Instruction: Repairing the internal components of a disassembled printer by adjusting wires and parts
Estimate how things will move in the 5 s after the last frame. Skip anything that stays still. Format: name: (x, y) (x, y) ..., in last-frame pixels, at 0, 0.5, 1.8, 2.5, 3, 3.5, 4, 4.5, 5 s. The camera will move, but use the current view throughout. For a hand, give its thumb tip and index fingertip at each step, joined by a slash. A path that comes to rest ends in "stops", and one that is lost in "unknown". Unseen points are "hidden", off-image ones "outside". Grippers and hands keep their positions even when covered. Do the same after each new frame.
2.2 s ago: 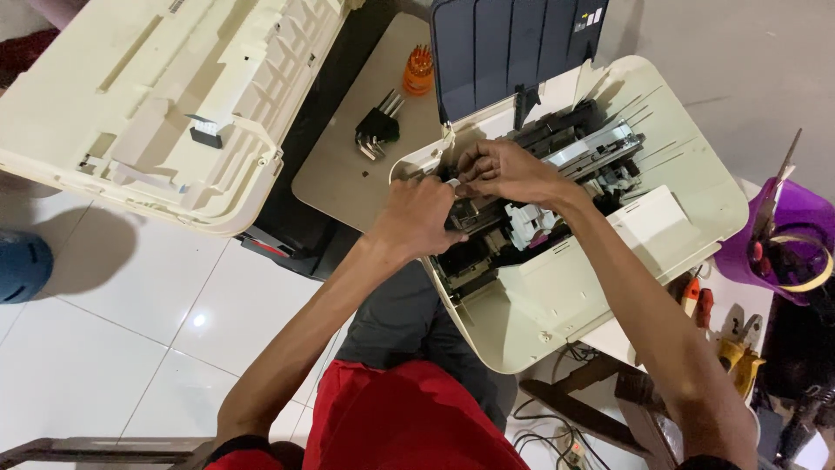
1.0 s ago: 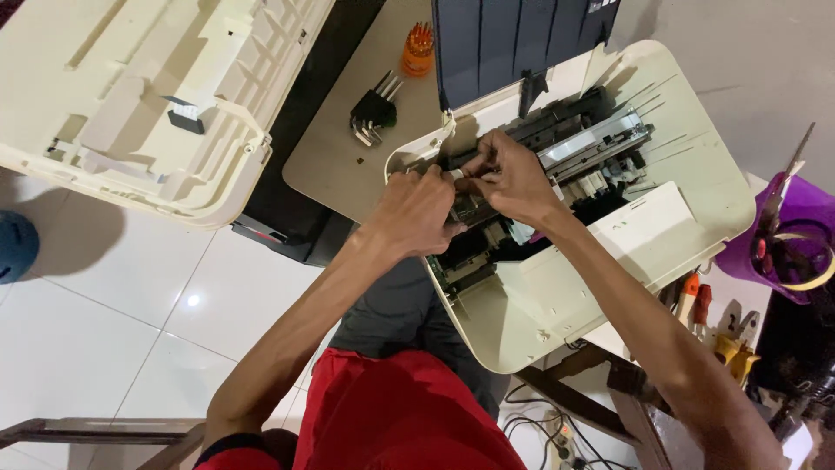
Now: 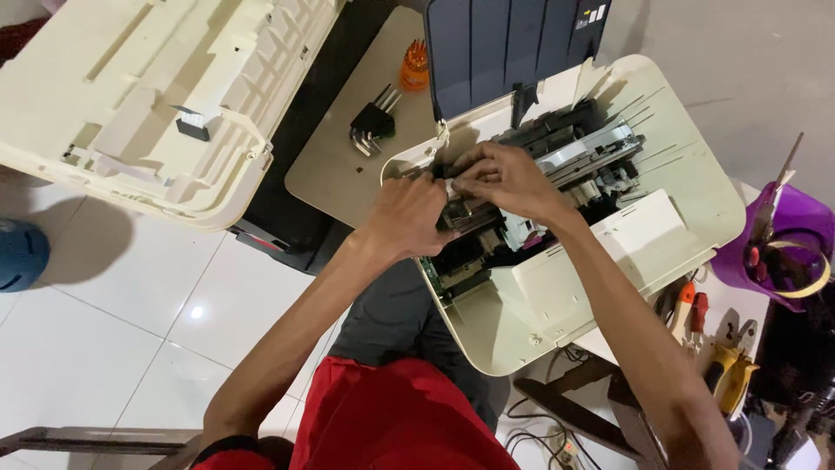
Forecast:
right hand: (461, 182)/(456, 164) (467, 188)/(456, 177) stops

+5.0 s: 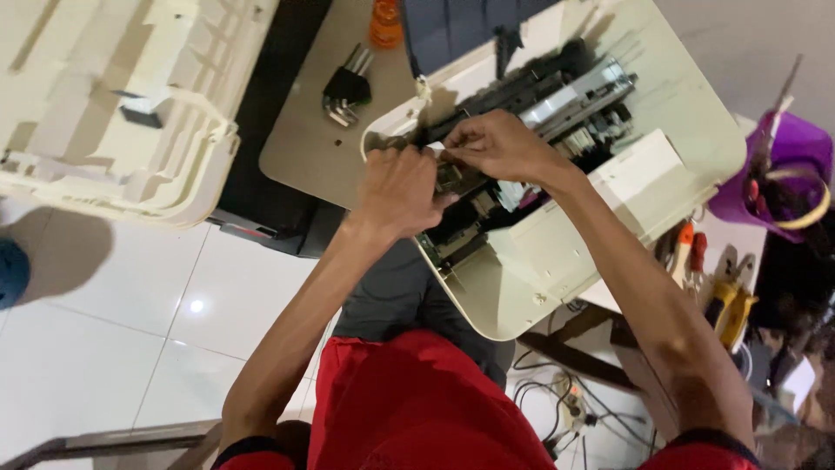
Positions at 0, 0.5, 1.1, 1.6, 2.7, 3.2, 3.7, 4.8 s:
left hand: (450, 200)/(423, 164) (461, 196)/(425, 176) (454, 197)/(423, 176) (446, 200)/(425, 181) (435, 194)/(424, 178) (436, 189)/(424, 181) (431, 197)/(421, 184) (447, 190)/(425, 170)
right hand: (445, 153)/(440, 143) (453, 151)/(453, 151) (470, 158)/(453, 149) (480, 159)/(486, 161) (443, 149)/(442, 147) stops

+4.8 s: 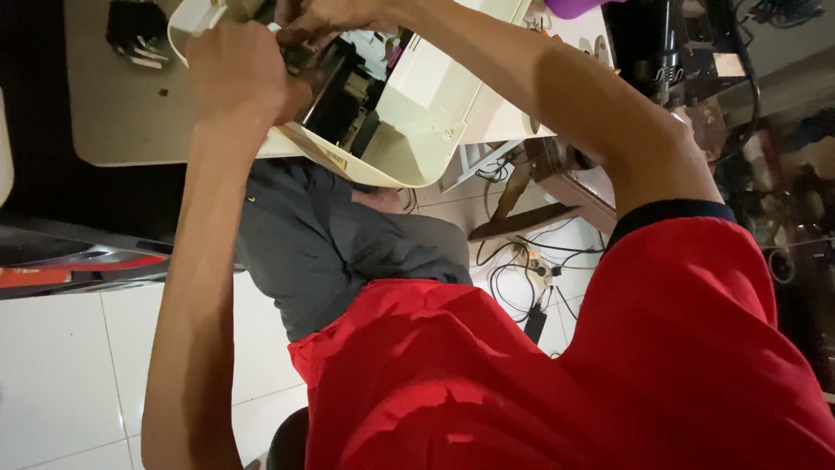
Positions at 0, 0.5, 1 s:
left hand: (300, 85)/(265, 72) (298, 87)/(256, 58) (275, 85)/(248, 77)

